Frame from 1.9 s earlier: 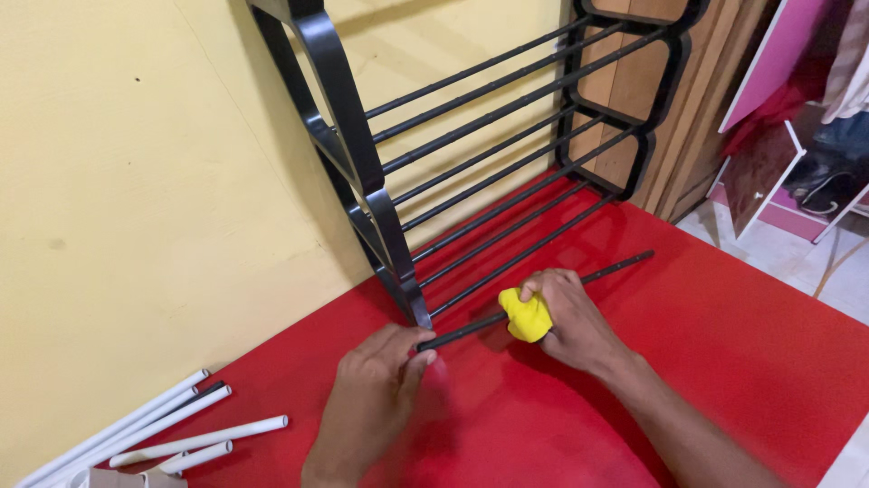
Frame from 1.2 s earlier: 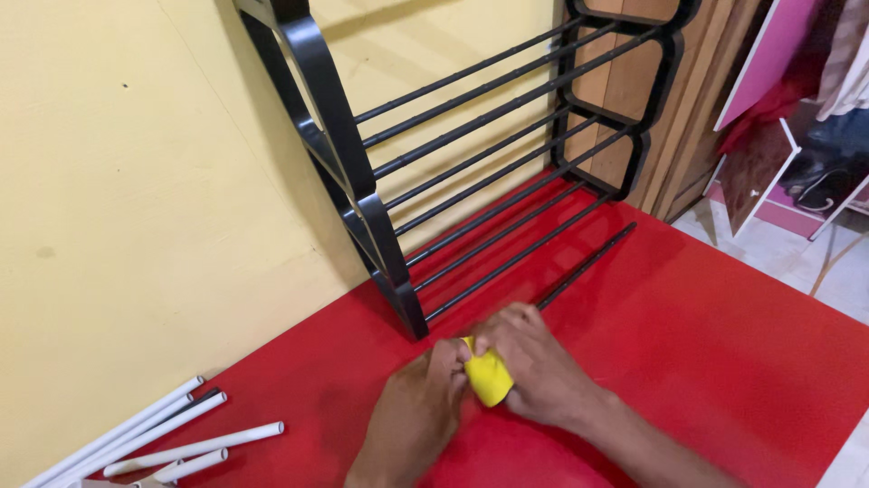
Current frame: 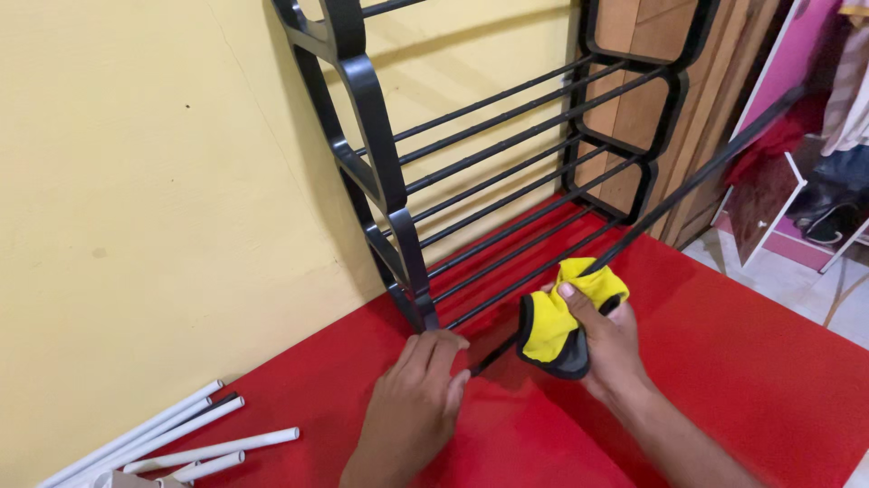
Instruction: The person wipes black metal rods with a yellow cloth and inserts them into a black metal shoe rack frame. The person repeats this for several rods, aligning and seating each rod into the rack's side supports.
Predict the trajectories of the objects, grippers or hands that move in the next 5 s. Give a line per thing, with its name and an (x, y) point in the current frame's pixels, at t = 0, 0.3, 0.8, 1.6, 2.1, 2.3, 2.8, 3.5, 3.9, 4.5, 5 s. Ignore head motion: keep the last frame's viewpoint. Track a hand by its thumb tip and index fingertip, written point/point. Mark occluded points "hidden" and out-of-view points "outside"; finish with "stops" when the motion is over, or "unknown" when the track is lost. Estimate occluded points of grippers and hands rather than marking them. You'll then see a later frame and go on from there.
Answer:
black metal rod: (604, 260) (566, 288) (526, 294) (528, 312) (532, 312) (533, 309) (527, 309) (520, 308) (514, 310) (513, 307) (514, 315)
yellow cloth with black trim: (568, 314) (559, 315) (576, 330) (499, 352) (490, 379) (500, 355) (489, 369) (492, 358) (488, 365) (499, 335) (515, 330)
left hand: (464, 376)/(459, 345) (465, 392)/(460, 363) (434, 356)/(435, 340) (462, 367)/(458, 357) (469, 376)/(457, 362) (470, 375)/(450, 360) (470, 376)/(455, 354) (467, 367)/(461, 370) (461, 361)/(461, 379) (451, 359)/(456, 383) (458, 374)/(446, 393)
right hand: (567, 288)/(566, 277) (563, 295)/(551, 288) (578, 308)/(548, 305) (505, 369)/(509, 350) (493, 388)/(503, 371) (503, 371)/(507, 354) (494, 376)/(500, 360) (505, 371)/(505, 355) (502, 373)/(498, 368) (509, 354)/(501, 343) (522, 346)/(515, 327)

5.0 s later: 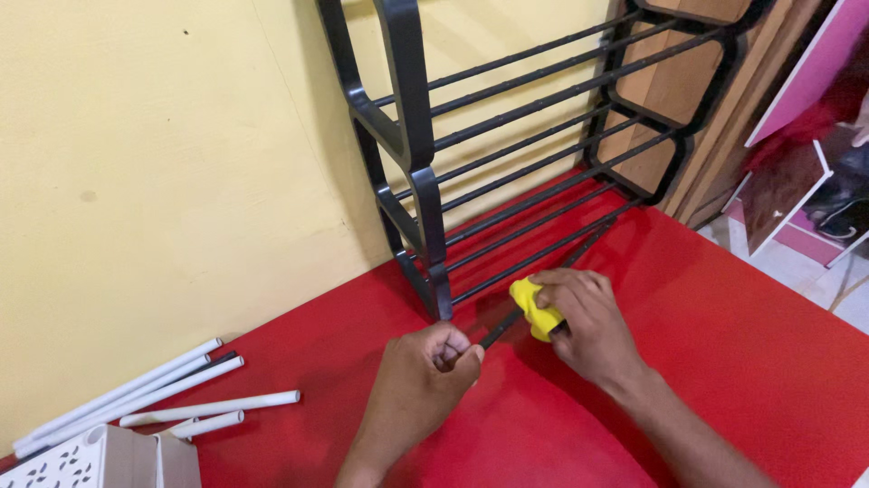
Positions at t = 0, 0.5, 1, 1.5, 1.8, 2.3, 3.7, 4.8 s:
black metal rod: (540, 291) (546, 295) (541, 301) (563, 295) (568, 290) (580, 286) (498, 329) (472, 335)
yellow cloth with black trim: (538, 308) (525, 331) (544, 307) (518, 338) (517, 335) (517, 338) (525, 336) (545, 317)
left hand: (479, 349)/(465, 368) (492, 363)/(474, 359) (473, 368)/(460, 360) (478, 364)/(470, 355) (477, 361)/(474, 339) (472, 351)/(460, 354) (463, 355)/(468, 331) (470, 346)/(460, 337)
right hand: (544, 325)/(540, 304) (533, 339)/(534, 319) (546, 314)/(551, 296) (536, 338)/(530, 322) (528, 339)/(529, 322) (524, 344)/(527, 332) (527, 343)/(532, 325) (539, 325)/(544, 315)

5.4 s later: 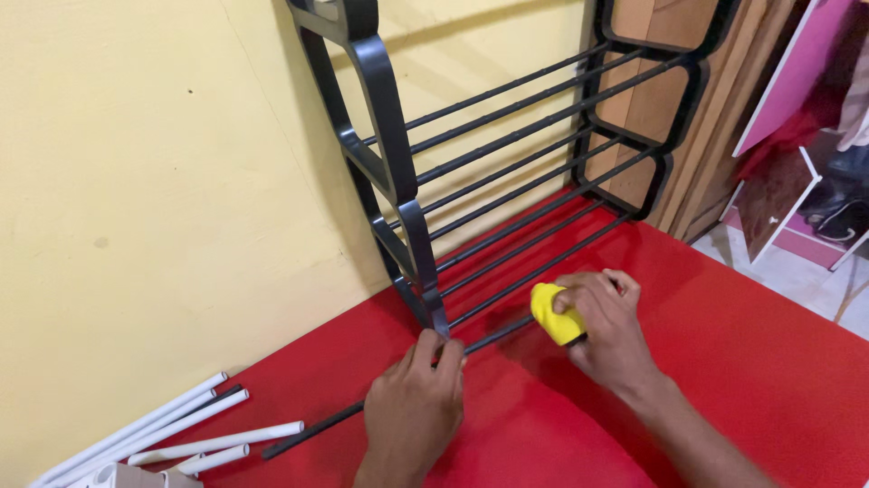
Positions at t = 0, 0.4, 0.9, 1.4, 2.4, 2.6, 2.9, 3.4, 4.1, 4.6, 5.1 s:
black metal rod: (455, 357) (434, 356) (421, 355) (403, 352) (484, 25) outside outside outside outside (495, 2) outside
yellow cloth with black trim: (558, 313) (561, 304) (577, 294) (596, 291) (593, 335) stops
left hand: (466, 361)/(456, 352) (451, 357)/(437, 352) (436, 355)/(421, 357) (415, 351)/(400, 354) (513, 21)/outside outside outside outside outside outside outside
right hand: (556, 327)/(554, 309) (559, 319)/(561, 299) (567, 309)/(576, 291) (594, 301)/(598, 272) (719, 41)/outside outside outside outside outside outside outside

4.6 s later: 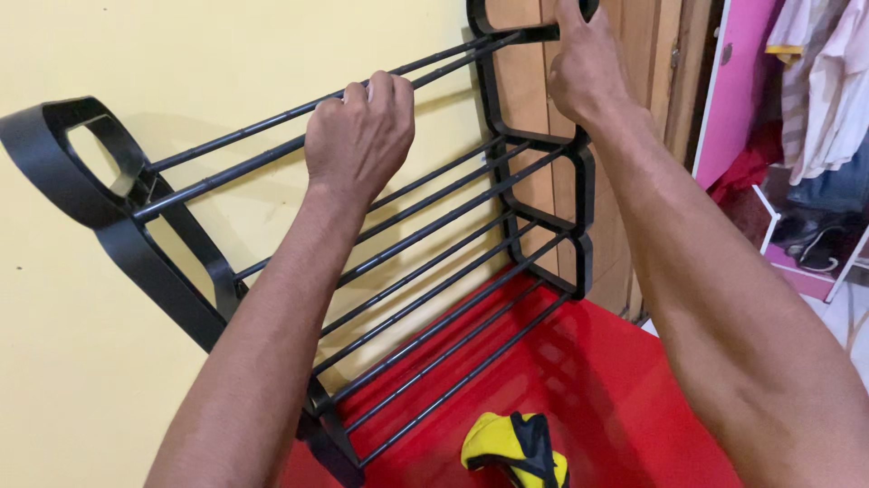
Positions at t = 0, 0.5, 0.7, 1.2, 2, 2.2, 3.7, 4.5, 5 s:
black metal rod: (350, 118) (352, 119) (352, 119) (366, 107) (346, 110) (343, 111) (305, 111) (326, 101) (326, 101)
left hand: (384, 98)/(373, 99) (268, 101)/(260, 55) (123, 128)/(79, 83) (133, 127)/(79, 108) (119, 174)/(50, 119) (114, 176)/(51, 115) (111, 169)/(42, 116) (171, 206)/(40, 141) (222, 240)/(116, 183)
right hand: (576, 56)/outside (573, 57)/outside (549, 68)/outside (330, 146)/(306, 110) (199, 192)/(178, 192) (204, 188)/(179, 190) (180, 162)/(165, 171) (368, 67)/(329, 60) (543, 42)/(545, 11)

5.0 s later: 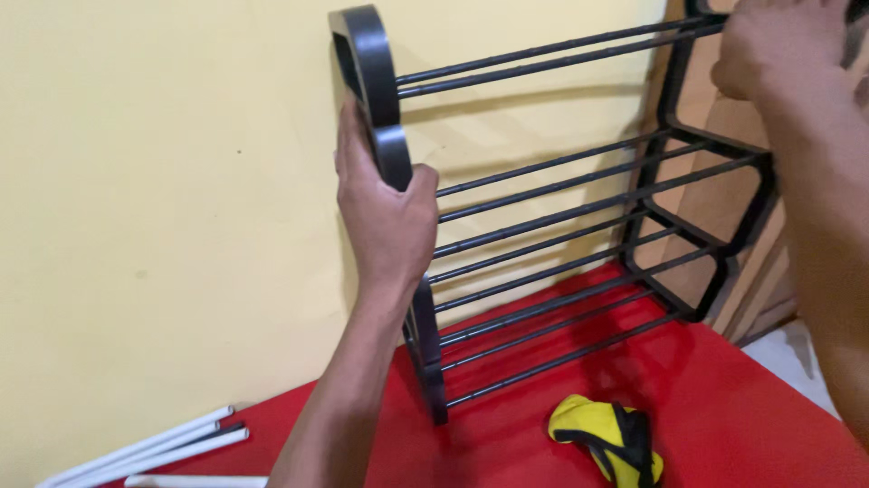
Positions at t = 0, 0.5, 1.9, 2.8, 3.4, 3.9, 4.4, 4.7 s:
black shoe rack: (550, 220) (548, 218) (550, 226) (524, 220) (527, 221) (531, 221) (523, 207) (539, 213)
left hand: (419, 176)/(349, 105) (428, 169)/(347, 102) (581, 405)/(590, 374) (603, 274)/(606, 265) (604, 274)/(611, 272) (617, 284)/(606, 271) (491, 451)/(498, 426) (409, 392)/(404, 368)
right hand: (753, 51)/(768, 18) (735, 49)/(731, 35) (716, 296)/(756, 268) (680, 301)/(692, 285) (676, 305)/(685, 296) (674, 304)/(693, 287) (658, 292)/(661, 279) (622, 285)/(618, 265)

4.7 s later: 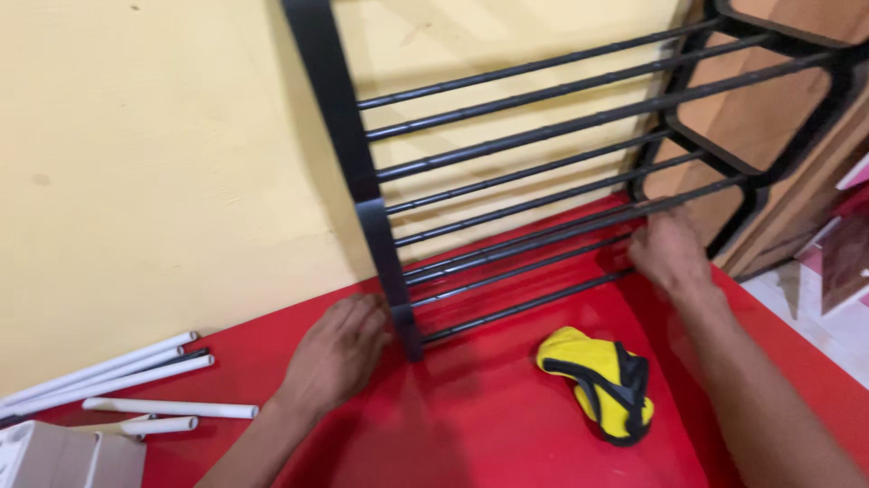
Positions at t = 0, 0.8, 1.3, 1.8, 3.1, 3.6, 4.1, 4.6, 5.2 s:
yellow cloth with black trim: (597, 380) (597, 380) (597, 380) (597, 380) (597, 380) (597, 380) (597, 380) (598, 373) (583, 347)
black metal rod: (98, 386) (98, 386) (98, 386) (98, 386) (103, 382) (217, 387) (381, 384) (411, 366) (435, 374)
left hand: (384, 338)/(380, 311) (384, 337)/(399, 311) (358, 351)/(356, 312) (260, 457)/(245, 409) (243, 484)/(216, 437) (246, 481)/(218, 435) (221, 468)/(208, 440) (219, 457)/(214, 440) (281, 462)/(284, 433)
right hand: (641, 231)/(639, 207) (649, 233)/(656, 222) (628, 282)/(629, 245) (457, 422)/(442, 372) (224, 338)/(225, 334) (349, 387)/(316, 354) (541, 367)/(527, 346) (580, 347)/(590, 313) (583, 359)/(589, 312)

